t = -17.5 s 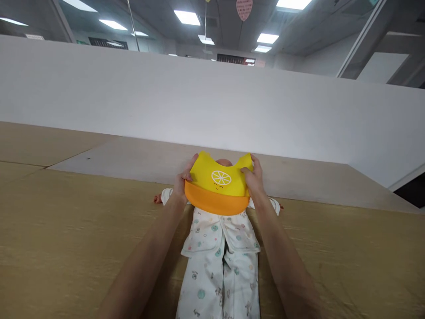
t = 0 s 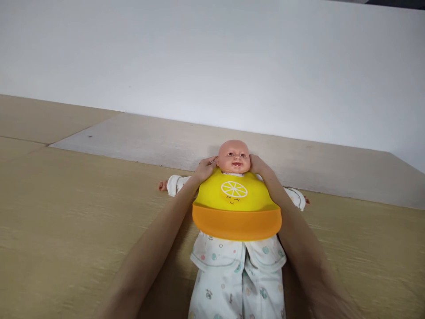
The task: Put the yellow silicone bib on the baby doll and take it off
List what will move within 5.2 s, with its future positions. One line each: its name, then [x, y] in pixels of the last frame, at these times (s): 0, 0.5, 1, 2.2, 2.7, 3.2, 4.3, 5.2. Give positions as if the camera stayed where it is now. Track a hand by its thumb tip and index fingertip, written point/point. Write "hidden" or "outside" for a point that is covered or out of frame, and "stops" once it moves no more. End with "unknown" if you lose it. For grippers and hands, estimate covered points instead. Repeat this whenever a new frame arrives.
left hand: [221, 162]/[224, 161] [220, 170]/[223, 161] [218, 171]/[213, 168] [198, 192]/[201, 195] unknown

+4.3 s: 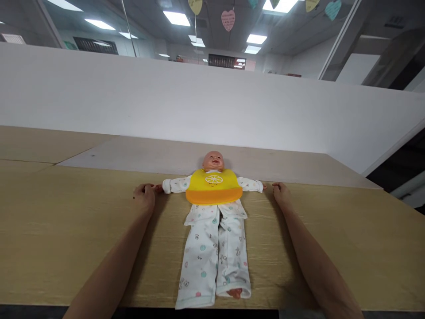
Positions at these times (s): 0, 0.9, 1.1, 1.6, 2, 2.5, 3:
left hand: [149, 187]/[154, 187] [148, 188]/[153, 187] [147, 189]/[152, 188] [167, 184]/[169, 178] [193, 162]/[195, 164] [199, 157]/[205, 161] [198, 157]/[204, 162]
right hand: [276, 186]/[272, 185] [274, 186]/[271, 186] [274, 186]/[271, 186] [263, 184]/[262, 184] [230, 163]/[228, 165] [221, 159]/[217, 162] [220, 166]/[217, 165]

